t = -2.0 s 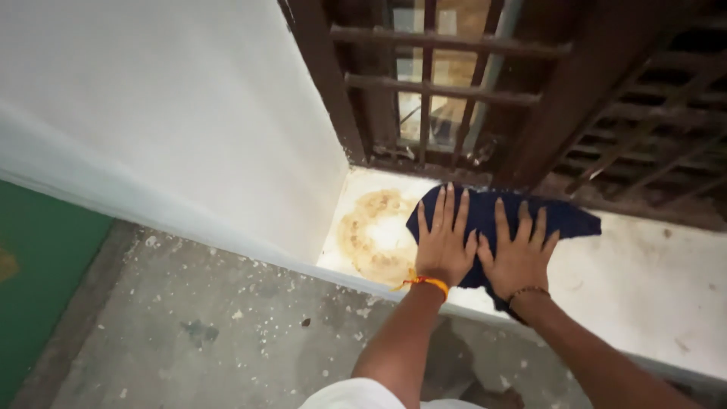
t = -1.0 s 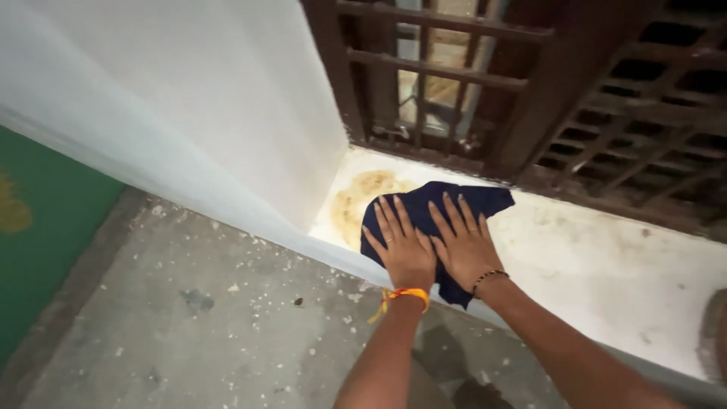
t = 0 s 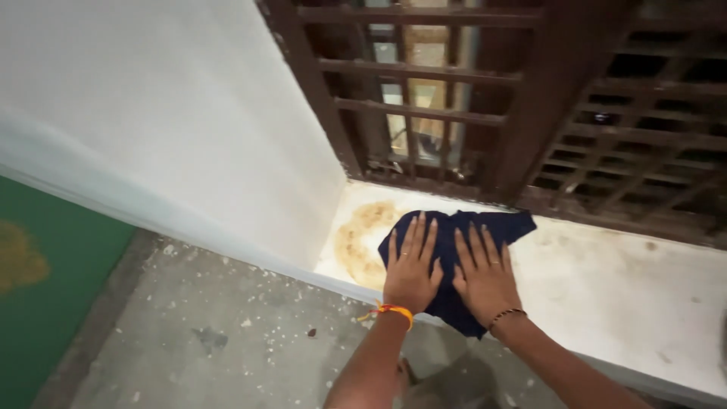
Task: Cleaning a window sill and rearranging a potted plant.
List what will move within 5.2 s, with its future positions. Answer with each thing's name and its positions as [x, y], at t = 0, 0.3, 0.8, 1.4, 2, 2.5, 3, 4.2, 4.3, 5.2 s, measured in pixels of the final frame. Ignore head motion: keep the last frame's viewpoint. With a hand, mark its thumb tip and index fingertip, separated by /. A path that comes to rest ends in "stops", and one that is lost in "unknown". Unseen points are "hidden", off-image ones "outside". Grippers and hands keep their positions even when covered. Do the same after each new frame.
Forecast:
dark blue cloth: [451, 257] [398, 249] [391, 237] [389, 235] [423, 275] [401, 247] [396, 236] [399, 236] [397, 234] [407, 252]
left hand: [441, 262]/[434, 221] [387, 247]/[379, 210] [380, 238]/[361, 205] [381, 233]/[367, 201] [409, 264]/[393, 246] [387, 232]/[376, 213] [385, 221]/[373, 207] [394, 231]/[374, 205] [391, 228]/[374, 204] [398, 242]/[390, 222]
right hand: [456, 271]/[460, 233] [404, 257]/[403, 221] [399, 252]/[395, 216] [391, 247]/[392, 216] [421, 271]/[412, 249] [397, 236]/[388, 212] [385, 221]/[387, 205] [402, 235]/[392, 215] [401, 233]/[391, 213] [412, 254]/[405, 243]

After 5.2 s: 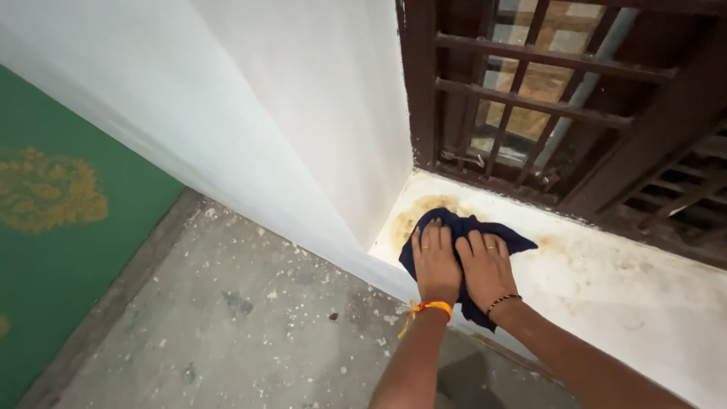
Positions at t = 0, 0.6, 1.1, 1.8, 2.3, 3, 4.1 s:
dark blue cloth: [460, 257] [450, 239] [450, 230] [455, 251] [472, 267] [489, 282] [469, 264]
left hand: [452, 245]/[447, 224] [443, 232]/[439, 209] [437, 223]/[435, 201] [446, 247]/[442, 215] [455, 258]/[447, 237] [478, 280]/[476, 246] [456, 260]/[444, 227]
right hand: [465, 259]/[460, 248] [454, 242]/[448, 226] [449, 229]/[443, 208] [461, 256]/[453, 223] [478, 273]/[473, 243] [506, 298]/[495, 263] [469, 276]/[466, 237]

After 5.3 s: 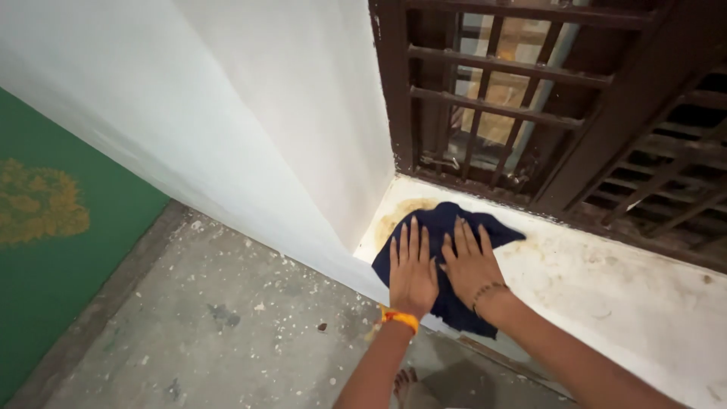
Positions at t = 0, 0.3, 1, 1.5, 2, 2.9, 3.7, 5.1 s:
dark blue cloth: [443, 259] [442, 258] [459, 266] [454, 277] [456, 279] [472, 237] [451, 211] [478, 248]
left hand: [434, 260]/[421, 227] [432, 247]/[421, 215] [449, 255]/[435, 216] [446, 280]/[434, 239] [430, 274]/[429, 252] [456, 263]/[438, 249] [427, 217]/[409, 207] [437, 243]/[428, 234]
right hand: [445, 266]/[448, 235] [440, 256]/[443, 222] [459, 298]/[446, 220] [459, 317]/[445, 243] [455, 288]/[451, 259] [470, 268]/[468, 242] [427, 232]/[442, 211] [441, 255]/[453, 239]

